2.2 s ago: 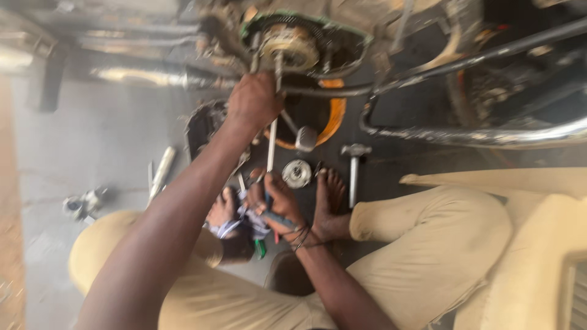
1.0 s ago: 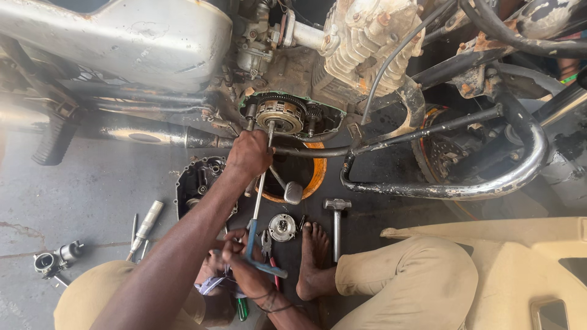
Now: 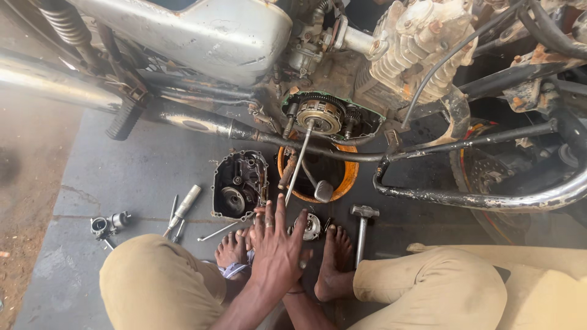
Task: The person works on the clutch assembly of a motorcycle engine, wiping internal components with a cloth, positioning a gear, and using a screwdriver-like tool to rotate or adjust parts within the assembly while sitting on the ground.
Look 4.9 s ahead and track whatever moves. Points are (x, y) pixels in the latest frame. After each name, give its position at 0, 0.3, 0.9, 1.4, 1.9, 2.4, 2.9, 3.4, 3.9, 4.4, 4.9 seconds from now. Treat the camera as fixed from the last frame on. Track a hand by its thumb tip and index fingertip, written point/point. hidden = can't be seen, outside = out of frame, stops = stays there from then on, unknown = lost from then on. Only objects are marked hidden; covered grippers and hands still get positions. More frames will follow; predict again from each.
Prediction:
left hand: (302, 256)/(304, 209) (312, 246)/(308, 204) (296, 258)/(308, 221) (279, 235)/(287, 210) (243, 224)/(251, 207) (239, 228)/(247, 212) (231, 222)/(229, 215) (237, 219)/(211, 205) (249, 239)/(260, 232) (278, 236)/(294, 253) (249, 223)/(247, 217)
right hand: (251, 231)/(254, 217) (256, 230)/(260, 216) (270, 231)/(283, 219) (264, 238)/(267, 227) (270, 258)/(267, 226) (286, 222)/(274, 217) (284, 218)/(274, 213) (286, 218)/(277, 212) (285, 220)/(270, 216) (283, 218)/(276, 219) (278, 219)/(273, 219)

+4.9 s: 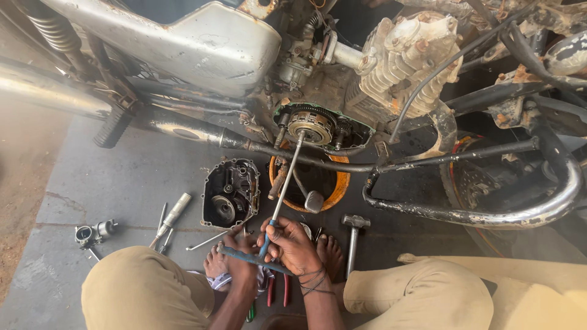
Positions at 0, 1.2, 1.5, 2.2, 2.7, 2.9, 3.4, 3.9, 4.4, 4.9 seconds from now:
left hand: (241, 232)/(240, 226) (220, 176)/(221, 173) (282, 168)/(276, 159) (294, 171)/(288, 169) (293, 170)/(287, 167) (295, 172)/(287, 165) (287, 171)/(283, 169) (288, 170)/(290, 166) (286, 171)/(289, 165) (291, 167)/(292, 166)
right hand: (270, 227)/(265, 228) (270, 230)/(261, 227) (270, 235)/(261, 230) (278, 232)/(269, 230) (275, 234)/(266, 228) (279, 231)/(267, 222) (263, 233)/(259, 231) (265, 236)/(254, 235) (257, 234)/(252, 232) (255, 233)/(256, 232)

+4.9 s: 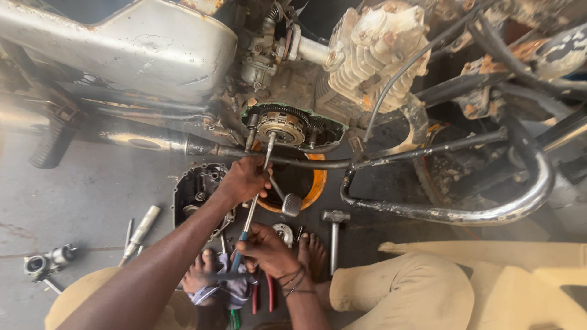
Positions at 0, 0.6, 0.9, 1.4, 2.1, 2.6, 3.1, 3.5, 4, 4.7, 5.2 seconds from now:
left hand: (268, 171)/(269, 169) (276, 175)/(269, 169) (274, 175)/(267, 157) (274, 177)/(268, 158) (276, 175)/(269, 165) (274, 173)/(268, 156) (278, 170)/(263, 170) (283, 171)/(270, 158) (284, 167)/(275, 162) (282, 170)/(273, 162) (281, 171)/(277, 160)
right hand: (238, 244)/(238, 243) (238, 243)/(238, 245) (252, 239)/(238, 239) (245, 238)/(240, 238) (253, 244)/(241, 243) (249, 249)/(244, 247) (251, 248)/(242, 243) (249, 244)/(248, 242) (256, 239)/(251, 237) (256, 236)/(253, 234) (255, 243)/(246, 241)

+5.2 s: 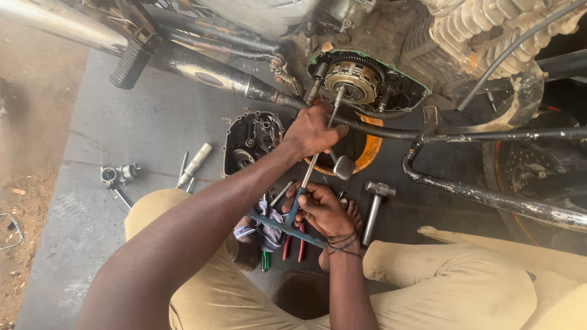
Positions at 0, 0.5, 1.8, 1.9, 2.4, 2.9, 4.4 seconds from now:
left hand: (342, 129)/(338, 117) (343, 127)/(331, 117) (346, 128)/(332, 115) (347, 127)/(332, 116) (349, 130)/(331, 120) (348, 127)/(333, 120) (343, 130)/(326, 115)

